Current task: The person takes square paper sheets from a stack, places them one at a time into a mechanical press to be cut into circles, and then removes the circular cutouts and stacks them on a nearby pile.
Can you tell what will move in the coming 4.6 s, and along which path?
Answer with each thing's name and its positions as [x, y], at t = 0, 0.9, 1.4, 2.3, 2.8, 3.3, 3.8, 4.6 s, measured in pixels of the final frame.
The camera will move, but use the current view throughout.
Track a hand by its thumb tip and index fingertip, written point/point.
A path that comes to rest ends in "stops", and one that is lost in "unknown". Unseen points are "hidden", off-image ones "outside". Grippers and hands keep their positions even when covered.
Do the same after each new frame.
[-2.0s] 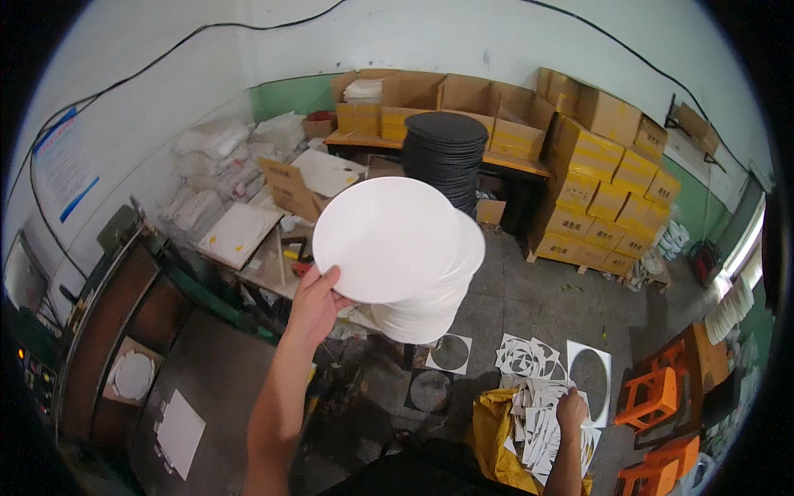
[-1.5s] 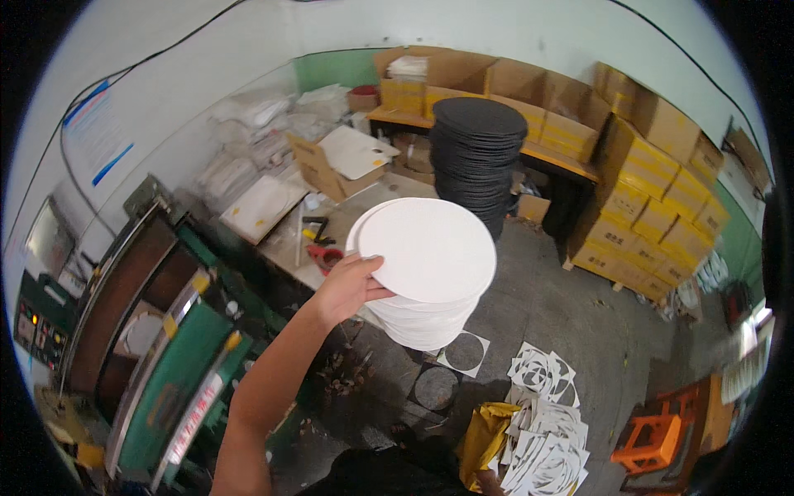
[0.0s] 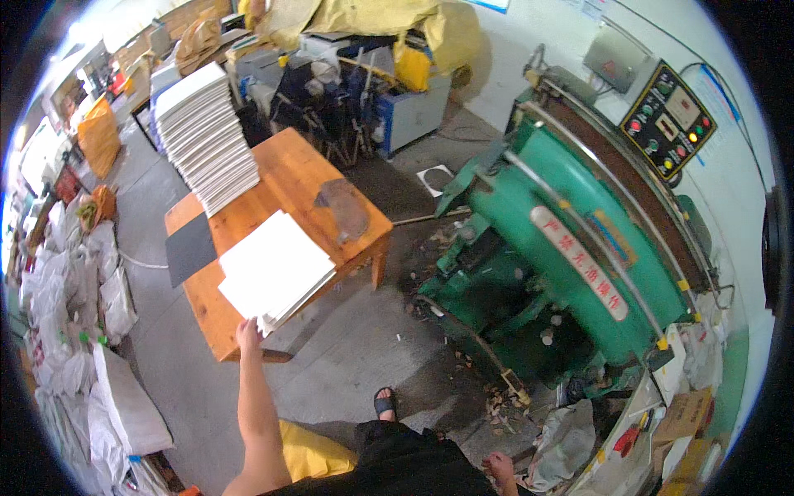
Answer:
white paper sheet: hidden [574, 288] [626, 306] [591, 426] [566, 455] outside outside hidden
white paper offcut with round hole: hidden hidden hidden hidden [583, 485] outside hidden hidden
white paper sheet: [273, 270] [483, 362] [548, 308] [565, 288] [583, 301] stops
left hand: [255, 318]/[257, 320] [443, 373]/[441, 367] [537, 333]/[536, 334] [581, 323]/[583, 310] [586, 422]/[585, 422] [661, 483]/[663, 481] outside [310, 343]/[311, 345]
right hand: [491, 454]/[488, 454] [585, 312]/[581, 314] [626, 344]/[622, 337] [598, 469]/[599, 463] outside/[544, 494] outside outside [481, 489]/[478, 489]

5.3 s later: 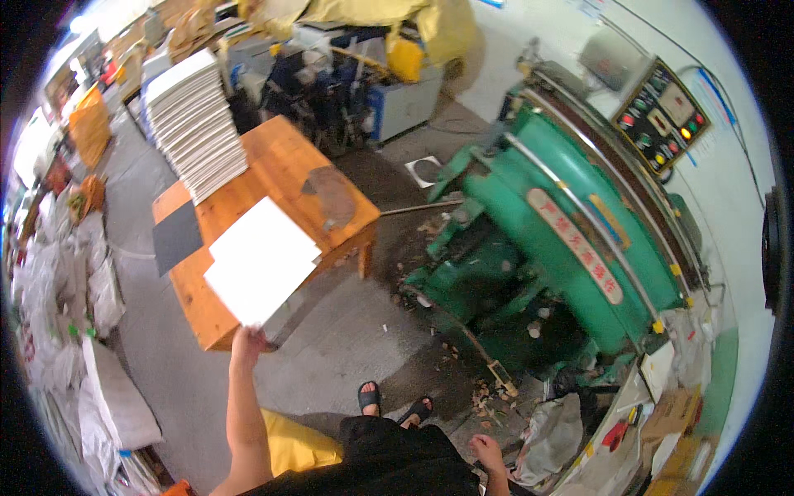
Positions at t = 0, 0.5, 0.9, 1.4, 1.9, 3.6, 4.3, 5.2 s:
white paper sheet: [573, 297] [573, 297] [554, 277] [608, 300] [583, 423] outside stops
white paper sheet: [258, 267] [345, 254] [514, 355] [541, 297] [553, 282] [561, 273] stops
white paper sheet: hidden hidden [276, 261] [276, 261] [276, 261] [276, 261] [276, 261] [261, 253]
left hand: [250, 326]/[254, 324] [303, 307]/[301, 288] [466, 371]/[468, 363] [532, 323]/[532, 320] [564, 322]/[565, 305] outside [485, 427]/[483, 415] [243, 300]/[239, 299]
right hand: [473, 439]/[474, 437] [643, 325]/[635, 315] [574, 298]/[568, 300] [613, 337]/[607, 331] [581, 459]/[583, 453] outside outside [454, 441]/[453, 443]

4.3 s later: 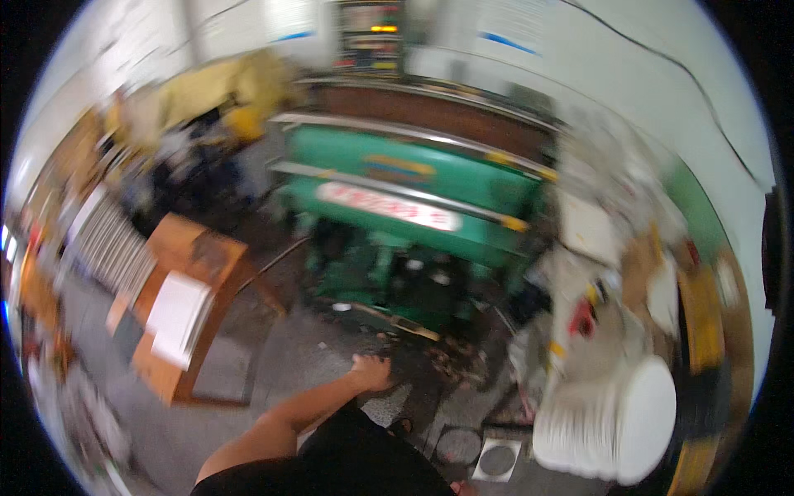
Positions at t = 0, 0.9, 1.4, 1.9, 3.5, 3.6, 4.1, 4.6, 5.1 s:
white paper sheet: [392, 213] [392, 213] [392, 213] [392, 213] [476, 311] [456, 330] [467, 374] [492, 415] [659, 384]
white paper offcut with round hole: hidden hidden hidden hidden hidden hidden hidden [476, 467] outside
white paper sheet: [177, 316] [174, 320] [149, 302] [319, 283] [396, 225] [392, 224] [392, 224] [392, 224] hidden
left hand: [382, 374]/[380, 365] [180, 362]/[178, 364] [144, 337]/[145, 331] [277, 306]/[283, 301] [437, 255]/[434, 253] [434, 263]/[433, 274] [436, 325]/[438, 325] [468, 386]/[469, 379] [618, 339]/[627, 335]
right hand: [459, 467]/[459, 472] [395, 406]/[398, 409] [422, 345]/[423, 344] [429, 223]/[433, 229] [483, 387]/[486, 385] [472, 404]/[474, 403] [457, 439]/[459, 431] [457, 450]/[458, 442] outside

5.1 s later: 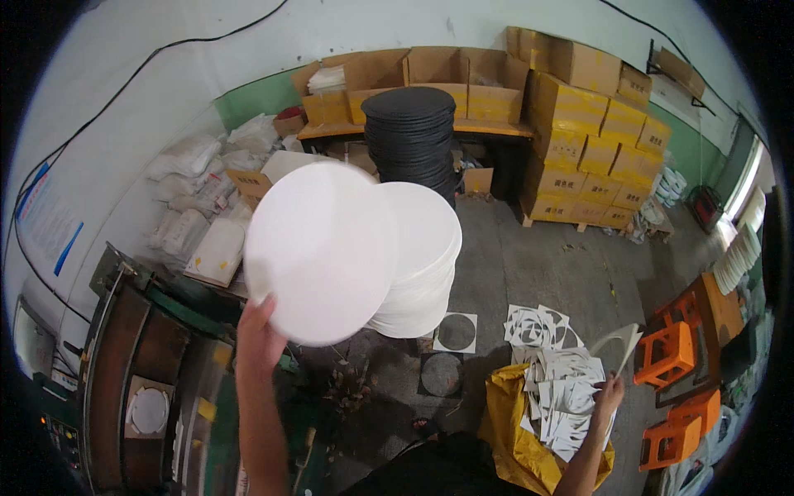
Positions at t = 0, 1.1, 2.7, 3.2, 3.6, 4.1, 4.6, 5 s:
white paper sheet: [320, 253] hidden [152, 343] [152, 343] [152, 343] [152, 343] [152, 343] hidden
white paper sheet: hidden hidden [201, 462] [245, 390] [270, 390] [297, 424] [276, 373] [372, 216]
white paper offcut with round hole: hidden hidden hidden hidden hidden [336, 460] [447, 385] [609, 364]
white paper sheet: hidden hidden outside [212, 463] [207, 465] [200, 461] stops
left hand: [271, 298]/[277, 276] outside outside [232, 475]/[232, 467] [217, 431]/[207, 431] [213, 459]/[226, 453] [239, 417]/[240, 396] [317, 252]/[327, 243]
right hand: [613, 375]/[606, 379] [400, 412]/[399, 410] [202, 437]/[206, 438] [260, 374]/[260, 370] [282, 392]/[280, 380] [309, 433]/[307, 424] [483, 381]/[479, 378] [576, 384]/[582, 377]

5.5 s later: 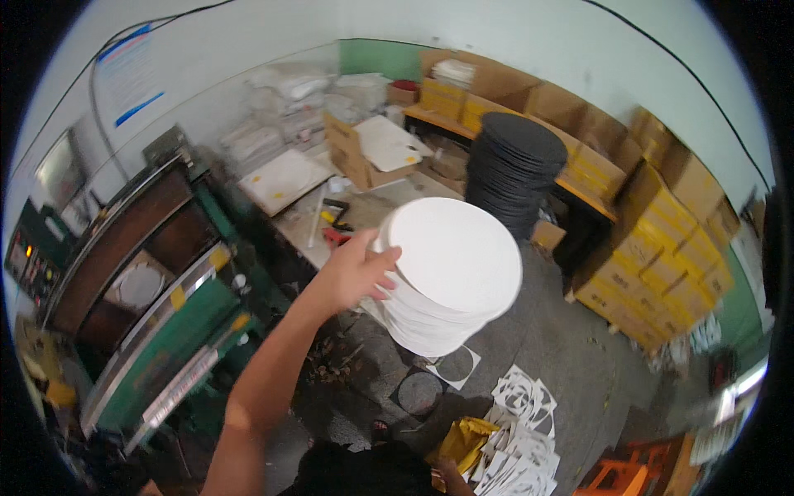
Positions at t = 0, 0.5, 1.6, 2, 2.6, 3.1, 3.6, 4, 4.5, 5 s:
white paper sheet: [162, 358] [162, 358] [162, 358] [162, 358] [154, 347] [243, 315] [249, 356] [285, 389] [315, 285] [441, 255]
white paper offcut with round hole: hidden hidden hidden hidden hidden hidden hidden [315, 446] [510, 427] hidden
white paper sheet: outside outside hidden [144, 476] [190, 412] [171, 357] [163, 359] [156, 353] stops
left hand: [383, 252]/[383, 244] outside unknown
right hand: [434, 456]/[431, 457] [404, 405]/[405, 410] [294, 432]/[295, 429] [145, 338]/[150, 335] [178, 331]/[181, 335] [285, 316]/[285, 310] [282, 373]/[286, 363] [313, 412]/[316, 404] [497, 439]/[497, 437] [470, 483]/[483, 483]

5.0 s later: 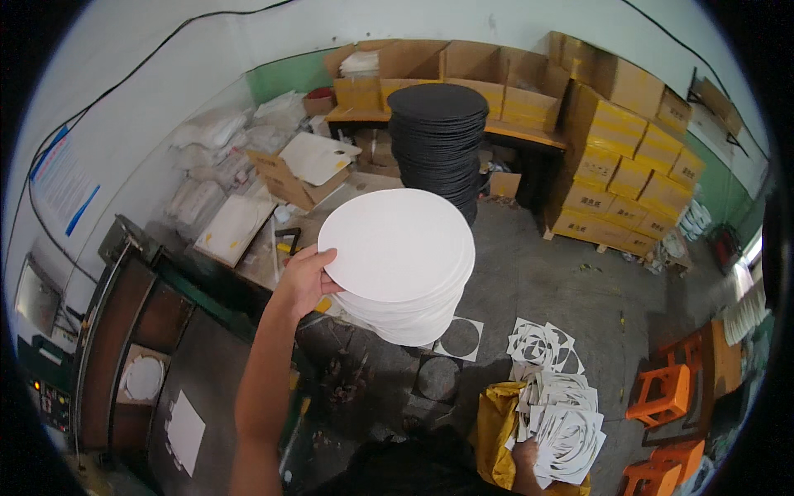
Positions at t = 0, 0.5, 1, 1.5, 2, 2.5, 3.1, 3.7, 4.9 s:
white paper sheet: [395, 244] [401, 229] stops
white paper sheet: [185, 432] [185, 432] [185, 432] [185, 432] [185, 432] [185, 432] [173, 422] [235, 364] [260, 381]
white paper sheet: outside outside outside outside hidden outside [205, 468] [179, 429] [166, 436]
left hand: [339, 245]/[349, 242] [283, 417]/[285, 406] outside outside unknown
right hand: [519, 446]/[532, 442] [452, 410]/[455, 411] [391, 415]/[396, 414] [360, 451]/[366, 445] [350, 453]/[356, 448] [172, 413]/[177, 410] [195, 398]/[197, 399] [286, 349]/[284, 340] [466, 395]/[464, 394]

